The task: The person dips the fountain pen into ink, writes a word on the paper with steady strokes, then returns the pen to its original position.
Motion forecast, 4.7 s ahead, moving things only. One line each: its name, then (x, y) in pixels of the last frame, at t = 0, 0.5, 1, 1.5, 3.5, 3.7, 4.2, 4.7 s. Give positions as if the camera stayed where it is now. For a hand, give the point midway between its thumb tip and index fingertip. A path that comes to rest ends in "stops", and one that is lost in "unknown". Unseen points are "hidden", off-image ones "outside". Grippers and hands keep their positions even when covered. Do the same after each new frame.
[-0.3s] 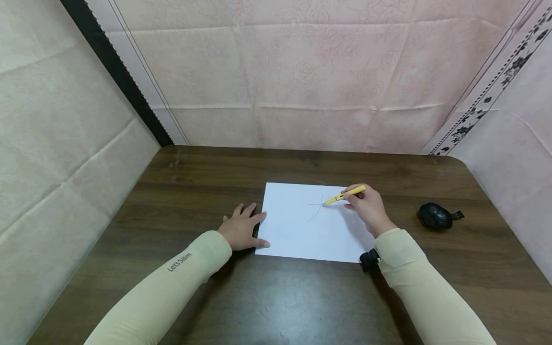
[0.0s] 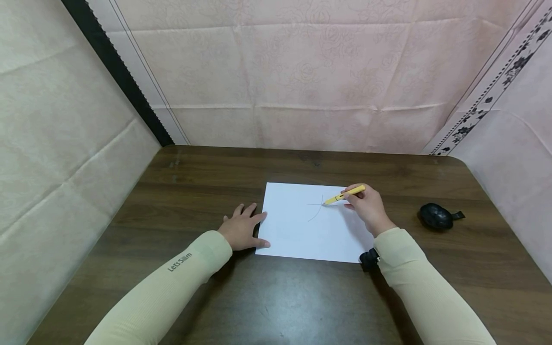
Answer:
yellow fountain pen: (344, 196) (344, 196) (344, 197) (345, 198) (351, 206) (353, 207) (356, 209) (359, 210)
right hand: (343, 193) (343, 193) (344, 194) (344, 196) (351, 202) (352, 204) (355, 206) (358, 208)

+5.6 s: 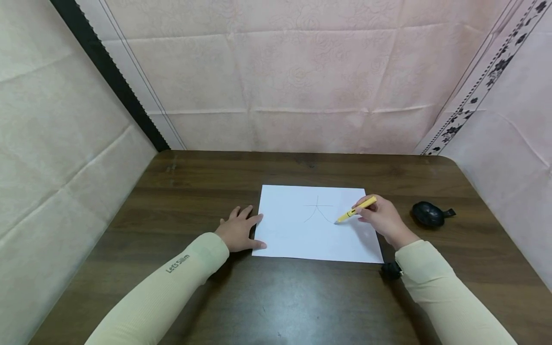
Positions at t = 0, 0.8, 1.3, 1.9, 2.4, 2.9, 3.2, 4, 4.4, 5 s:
yellow fountain pen: (355, 211) (357, 208) (358, 206) (361, 203) (366, 200) (372, 199) (379, 197) (401, 194) (416, 194) (424, 196)
right hand: (354, 208) (357, 205) (356, 202) (360, 200) (365, 198) (370, 198) (376, 196) (399, 193) (414, 192) (422, 196)

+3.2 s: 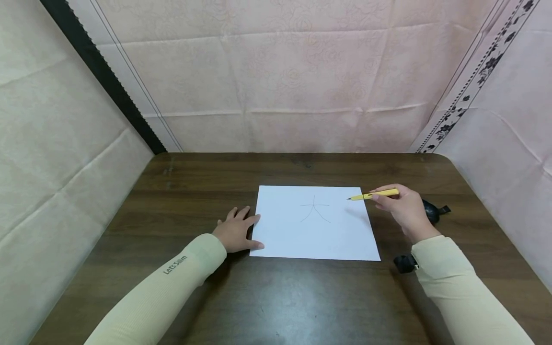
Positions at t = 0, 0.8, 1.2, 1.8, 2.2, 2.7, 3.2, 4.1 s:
yellow fountain pen: (374, 196) (396, 192) (411, 191) (419, 194) (428, 196) (439, 196) (448, 197) (455, 206)
right hand: (371, 194) (394, 191) (408, 190) (417, 194) (424, 196) (437, 196) (446, 199) (453, 209)

